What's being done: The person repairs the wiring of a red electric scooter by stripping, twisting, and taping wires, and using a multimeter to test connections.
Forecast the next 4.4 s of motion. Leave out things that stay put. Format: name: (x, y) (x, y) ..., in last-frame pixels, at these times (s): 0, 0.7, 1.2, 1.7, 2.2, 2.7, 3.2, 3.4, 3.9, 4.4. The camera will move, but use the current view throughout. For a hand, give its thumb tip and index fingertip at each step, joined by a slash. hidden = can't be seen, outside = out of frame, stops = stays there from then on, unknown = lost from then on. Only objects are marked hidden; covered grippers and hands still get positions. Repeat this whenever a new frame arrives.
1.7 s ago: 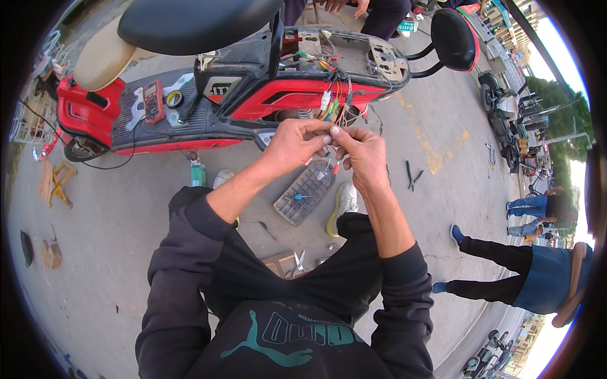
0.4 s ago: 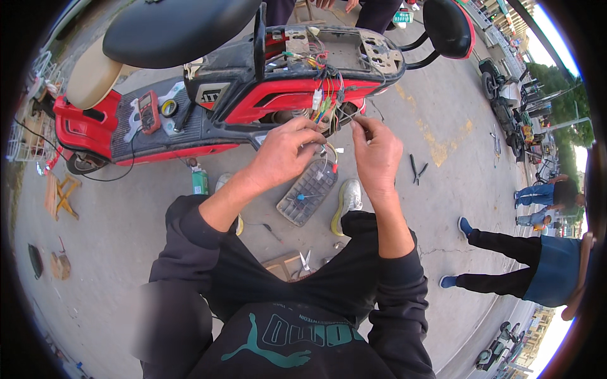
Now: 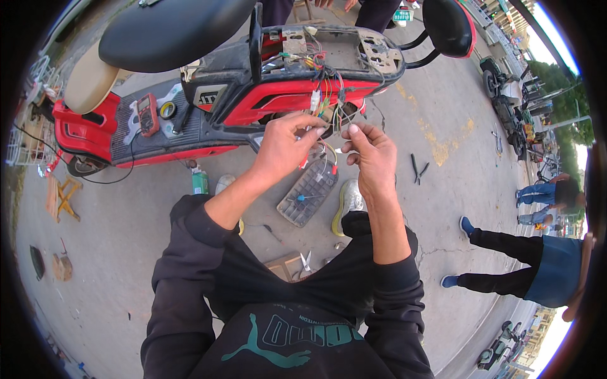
left hand: (319, 131)/(322, 124) (325, 132)/(329, 125) (325, 133)/(330, 126) (333, 131)/(340, 123) stops
right hand: (351, 127)/(348, 127) (339, 131)/(335, 128) (338, 133)/(336, 129) (343, 134)/(347, 130) (367, 135)/(371, 119) (353, 135)/(359, 129) (350, 136)/(349, 129) (368, 136)/(367, 121) (354, 134)/(357, 128) (351, 126)/(350, 136)

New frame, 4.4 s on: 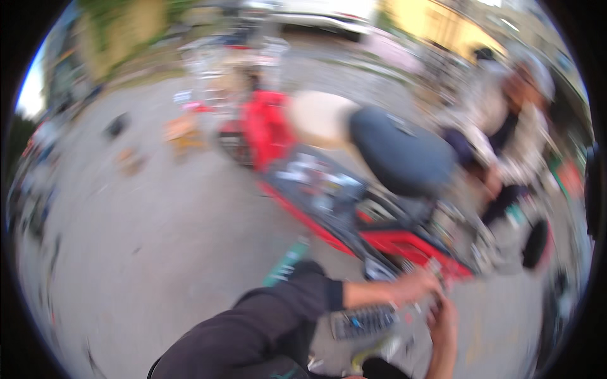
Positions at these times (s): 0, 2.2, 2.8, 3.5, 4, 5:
left hand: (428, 294)/(434, 292) (436, 296)/(437, 293) (435, 296)/(436, 292) (439, 297)/(437, 293) (438, 297)/(438, 294) (117, 144)/(113, 134)
right hand: (438, 295)/(432, 301) (444, 296)/(447, 294) (445, 305)/(441, 289) (446, 296)/(442, 292) (441, 296)/(442, 290) (439, 294)/(445, 287)

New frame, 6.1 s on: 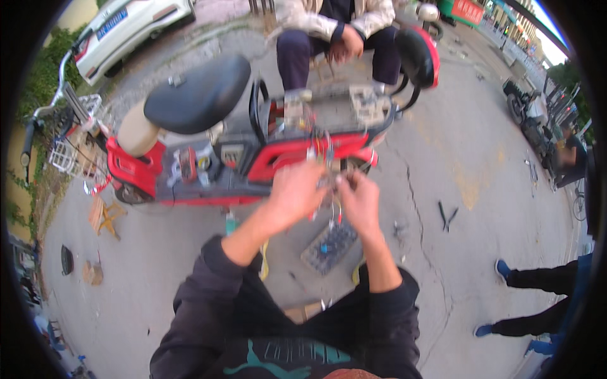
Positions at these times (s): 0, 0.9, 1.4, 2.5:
left hand: (324, 186)/(322, 174) (321, 178)/(324, 176) (318, 175)/(322, 177) (311, 184)/(321, 175)
right hand: (339, 179)/(338, 180) (338, 164)/(336, 174) (348, 175)/(344, 178) (343, 171)/(340, 174)

